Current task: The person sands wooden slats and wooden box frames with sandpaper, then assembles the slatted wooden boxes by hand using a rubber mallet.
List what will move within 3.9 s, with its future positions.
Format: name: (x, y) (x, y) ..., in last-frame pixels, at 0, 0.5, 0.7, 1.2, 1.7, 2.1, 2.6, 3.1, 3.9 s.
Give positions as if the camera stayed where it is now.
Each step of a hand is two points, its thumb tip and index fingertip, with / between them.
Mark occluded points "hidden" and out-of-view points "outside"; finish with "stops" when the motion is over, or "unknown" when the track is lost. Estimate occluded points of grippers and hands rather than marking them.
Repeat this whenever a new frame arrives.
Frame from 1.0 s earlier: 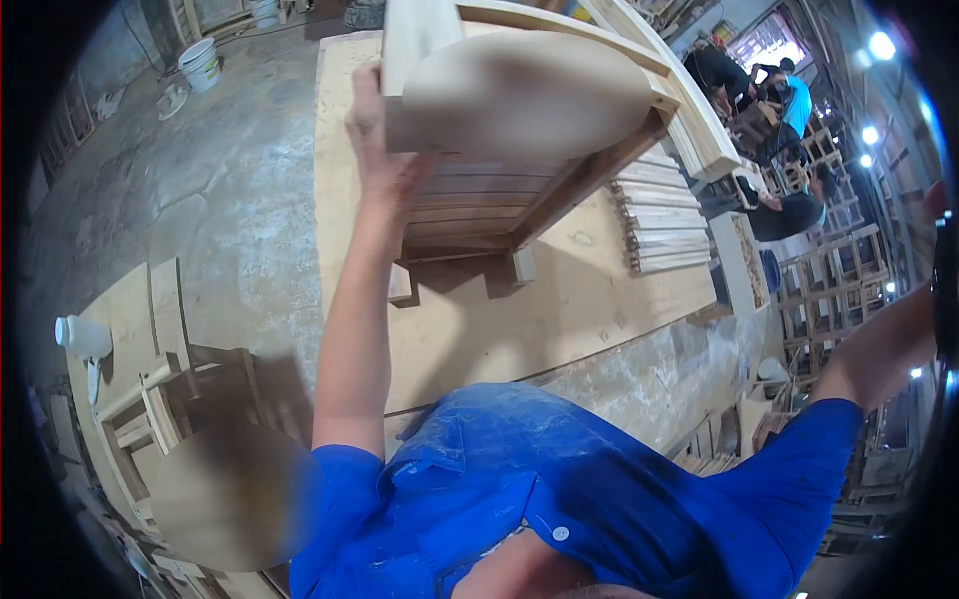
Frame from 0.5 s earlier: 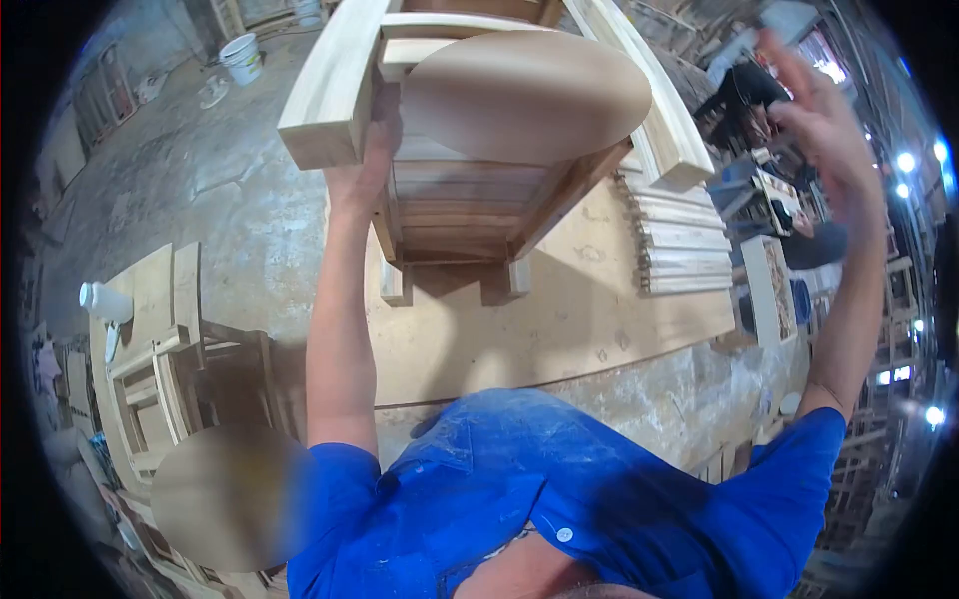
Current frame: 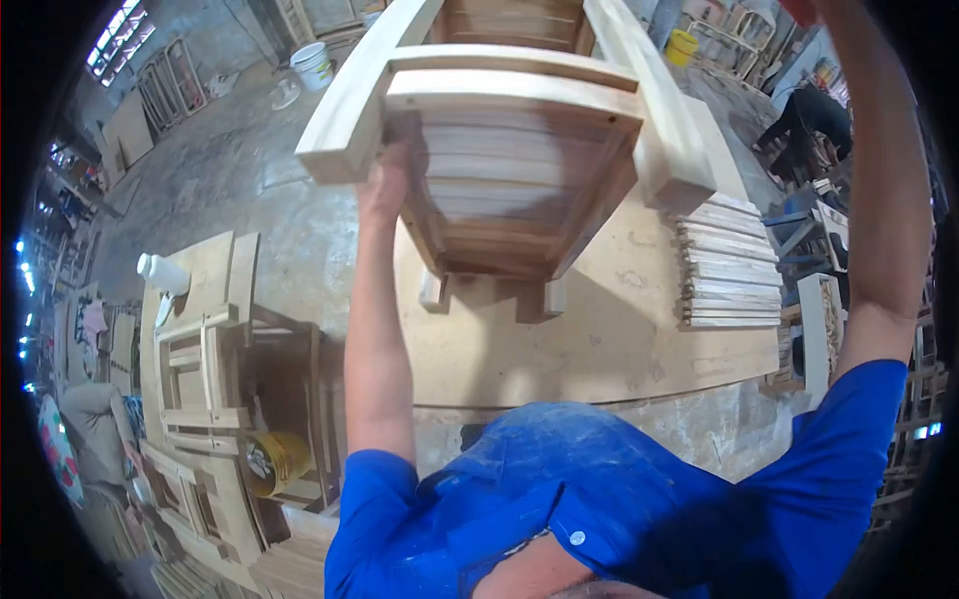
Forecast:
assembled slatted wooden box: (502, 147) (513, 131) (479, 124) (579, 86) (535, 148) stops
rubber mallet with red handle: (799, 12) (746, 126) (669, 212) (645, 287) (652, 297) stops
wooden side frame: hidden hidden hidden hidden hidden (227, 366) (227, 366) (222, 379) (347, 341)
left hand: (409, 125)/(403, 122) (384, 147)/(371, 141) (349, 152)/(339, 131) (500, 45)/(476, 43) (537, 272)/(498, 249) (418, 462)/(385, 466) (242, 447)/(235, 461) (232, 437)/(227, 449) (237, 442)/(219, 439)
right hand: outside (728, 80)/(734, 40) (666, 244)/(672, 224) (639, 315)/(649, 314) (670, 317)/(675, 316) (651, 307)/(665, 291) (381, 338)/(381, 300) (258, 335)/(247, 310) (429, 390)/(432, 338)

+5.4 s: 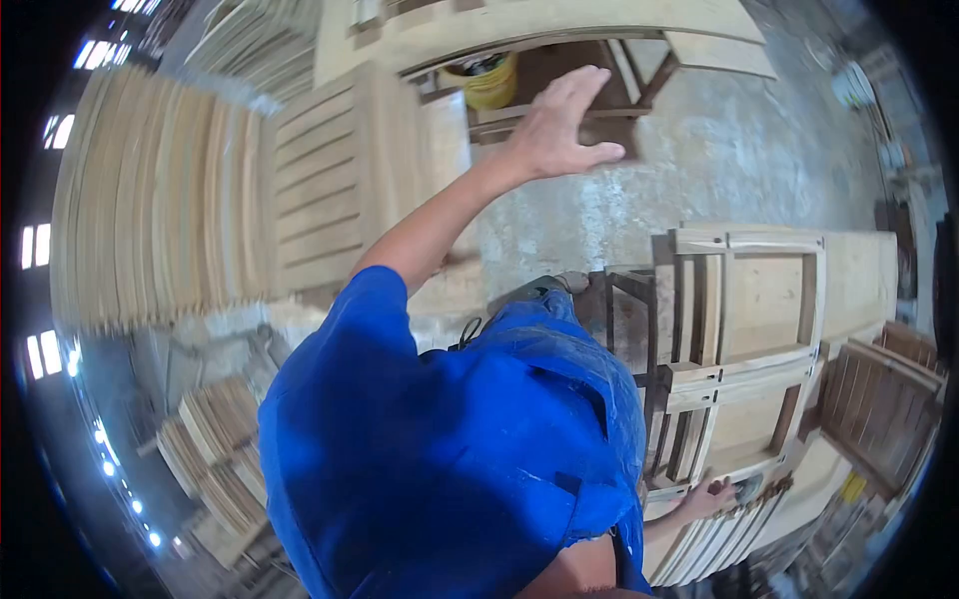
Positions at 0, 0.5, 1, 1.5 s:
slatted wooden panel: (337, 177) (337, 177) (349, 190) (317, 166)
left hand: (617, 153)/(601, 73) (361, 289)/(327, 251) (378, 307)/(348, 284) (321, 275)/(299, 262)
right hand: (715, 471)/(734, 479) (709, 369)/(726, 357) (722, 429)/(736, 418) (713, 442)/(722, 432)

